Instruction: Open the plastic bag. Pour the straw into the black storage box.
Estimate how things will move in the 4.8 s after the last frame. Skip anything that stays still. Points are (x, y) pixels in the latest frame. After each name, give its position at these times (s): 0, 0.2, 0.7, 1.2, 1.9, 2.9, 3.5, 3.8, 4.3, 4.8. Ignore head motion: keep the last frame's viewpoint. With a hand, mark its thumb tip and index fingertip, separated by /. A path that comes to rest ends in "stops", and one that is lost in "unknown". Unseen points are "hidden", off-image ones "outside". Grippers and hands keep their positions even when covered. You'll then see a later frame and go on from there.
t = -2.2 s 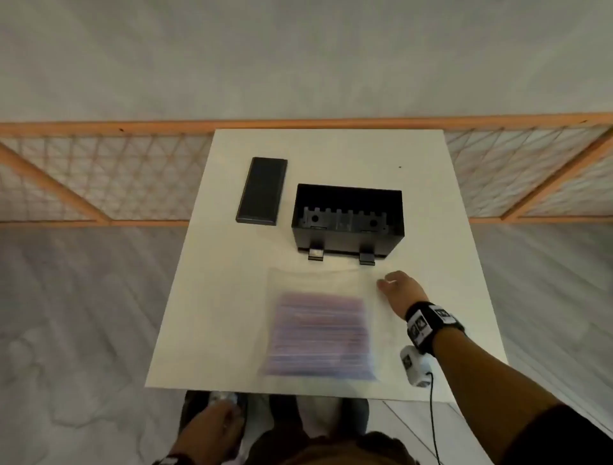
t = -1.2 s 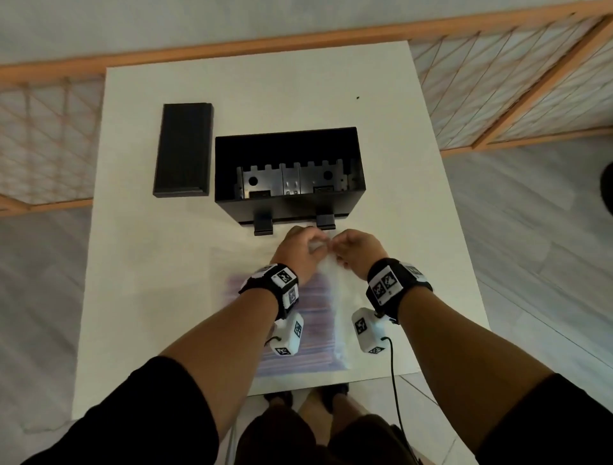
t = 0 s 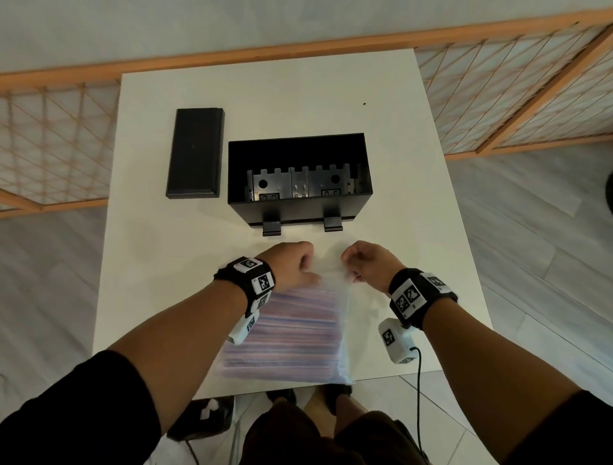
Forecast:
clear plastic bag: (290, 316) (295, 316) (314, 315) (312, 320) (289, 303) (280, 300) (278, 309) (269, 300) (280, 320) (264, 326)
large bundle of striped straws: (285, 334) (290, 333) (314, 333) (312, 334) (285, 318) (262, 326) (267, 304) (259, 302) (270, 334) (252, 337)
left hand: (321, 279)/(306, 267) (338, 272)/(333, 257) (341, 250)/(342, 256) (352, 256)/(348, 258) (278, 234)/(247, 258) (183, 271)/(195, 265) (195, 333)/(203, 339) (182, 321)/(195, 329) (197, 307)/(203, 306) (186, 326)/(159, 331)
right hand: (349, 261)/(345, 262) (345, 259)/(342, 260) (348, 256)/(348, 251) (356, 254)/(358, 263) (365, 268)/(366, 279) (371, 280)/(369, 290) (355, 309)/(348, 317) (342, 296)/(340, 289) (337, 285)/(321, 299) (309, 310)/(316, 342)

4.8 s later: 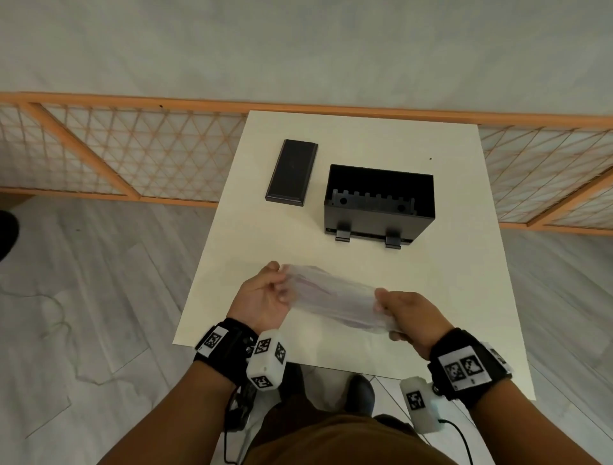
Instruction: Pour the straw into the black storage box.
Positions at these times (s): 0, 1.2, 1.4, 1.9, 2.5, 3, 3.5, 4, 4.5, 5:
clear plastic bag: (335, 298) (330, 304) (334, 300) (348, 292) (344, 287) (335, 297) (336, 298) (361, 246) (361, 187) (354, 170)
large bundle of striped straws: (333, 295) (330, 304) (334, 300) (348, 292) (344, 284) (337, 293) (338, 297) (366, 249) (354, 180) (356, 163)
left hand: (288, 276)/(273, 273) (291, 273)/(291, 284) (311, 284)/(293, 272) (310, 279)/(302, 299) (332, 300)/(298, 287) (307, 294)/(296, 309) (308, 286)/(308, 292) (347, 217)/(339, 237) (339, 204)/(301, 186) (337, 170)/(329, 155)
right hand: (377, 289)/(378, 314) (362, 315)/(364, 300) (362, 310)/(360, 291) (338, 321)/(319, 310) (347, 329)/(354, 269) (361, 324)/(350, 264) (361, 320)/(358, 282) (352, 280)/(357, 247) (366, 178)/(349, 181) (362, 182)/(343, 209)

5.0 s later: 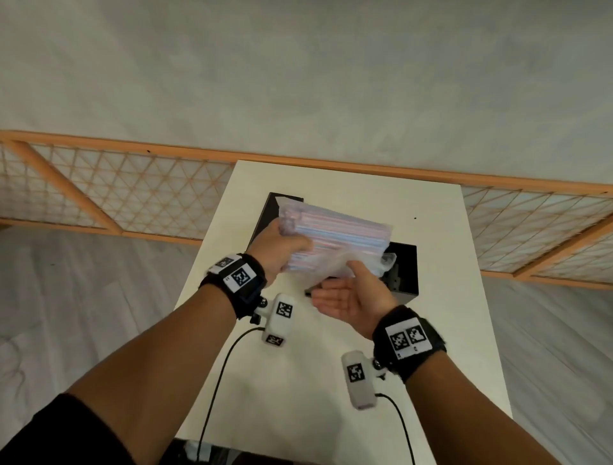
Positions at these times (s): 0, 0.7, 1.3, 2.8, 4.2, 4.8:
clear plastic bag: (333, 244) (325, 279) (318, 291) (339, 281) (337, 284) (338, 273)
large bundle of striped straws: (335, 237) (329, 274) (321, 290) (345, 298) stops
black storage box: (388, 271) (373, 300) (356, 310) (354, 316) stops
left hand: (315, 247)/(308, 226) (298, 267)/(311, 255) (285, 286)/(299, 270) (305, 238)/(308, 228) (311, 267)/(309, 267) (328, 222)/(337, 233)
right hand: (341, 258)/(321, 283) (370, 306)/(376, 290) (372, 297)/(366, 293) (412, 288)/(402, 277) (392, 280)/(388, 284) (367, 289)/(374, 273)

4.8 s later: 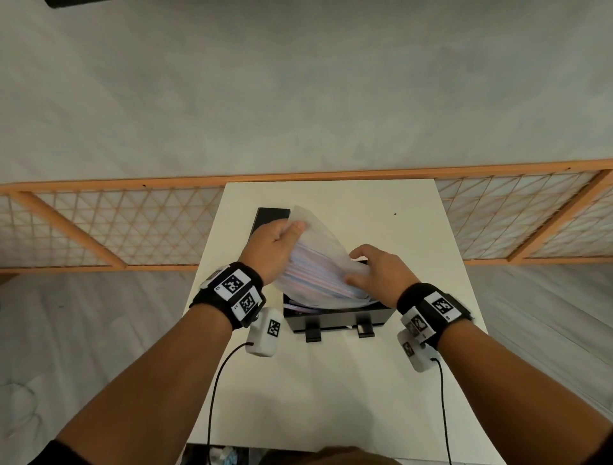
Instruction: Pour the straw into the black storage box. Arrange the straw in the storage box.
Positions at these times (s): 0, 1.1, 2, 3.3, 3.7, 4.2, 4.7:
clear plastic bag: (316, 264) (326, 236) (242, 256) (215, 327) stops
large bundle of striped straws: (316, 278) (323, 289) (323, 289) (311, 280) (318, 279) stops
left hand: (300, 219)/(310, 229) (296, 207)/(302, 211) (198, 262)/(197, 275) (314, 315)/(279, 275) (308, 303)/(297, 297) (295, 288)/(290, 289) (293, 286)/(288, 291)
right hand: (346, 277)/(351, 262) (377, 245)/(373, 255) (362, 320)/(358, 307) (344, 320)/(340, 313) (325, 322)/(316, 305) (325, 326)/(325, 302) (318, 318)/(328, 306)

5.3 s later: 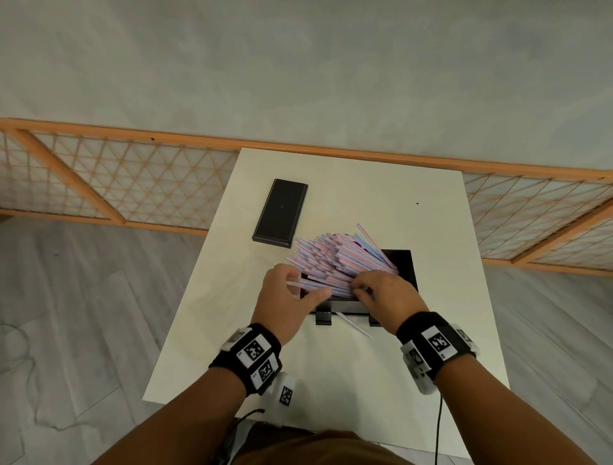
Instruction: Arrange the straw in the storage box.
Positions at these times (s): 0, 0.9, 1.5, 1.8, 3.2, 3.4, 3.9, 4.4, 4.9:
black storage box: (361, 285) (365, 284) (366, 282) (364, 282) (357, 297) stops
single striped straw: (354, 325) (350, 322) (356, 320) (385, 331) hidden hidden hidden hidden hidden
left hand: (325, 289)/(301, 273) (321, 307)/(323, 299) (315, 299)/(316, 302) (314, 301)/(315, 305) (296, 289)/(292, 288) (304, 287)/(301, 292) (327, 307)/(305, 277) (333, 308)/(313, 269) (325, 305)/(307, 270)
right hand: (356, 290)/(352, 288) (356, 327)/(346, 331) (364, 329)/(357, 324) (406, 332)/(398, 332) (333, 311)/(333, 299) (329, 320)/(329, 294) (327, 311)/(333, 296) (330, 321)/(333, 308) (329, 319)/(333, 299)

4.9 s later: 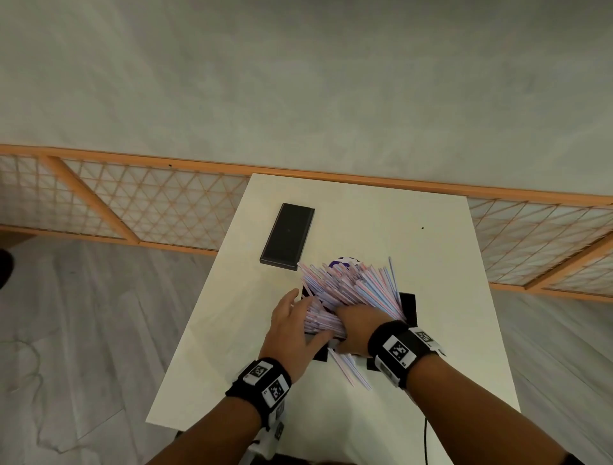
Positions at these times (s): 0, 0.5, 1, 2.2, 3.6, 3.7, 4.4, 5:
large bundle of striped straws: (350, 293) (346, 301) (348, 300) (344, 303) (364, 316) (364, 316) (364, 316) (336, 300)
small bunch of striped straws: (350, 369) (350, 369) (350, 369) (350, 369) (356, 384) (363, 395) (402, 329) hidden
left hand: (329, 329)/(312, 293) (327, 329)/(314, 294) (324, 328)/(323, 328) (317, 320)/(321, 314) (358, 396)/(357, 399) (366, 417)/(362, 418) (388, 342)/(388, 349) (354, 358)/(345, 377)
right hand: (333, 343)/(337, 322) (347, 336)/(344, 326) (351, 333)/(351, 328) (342, 344)/(338, 317) (400, 353)/(402, 357) (400, 353)/(402, 357) (387, 332)/(383, 303) (353, 314)/(356, 309)

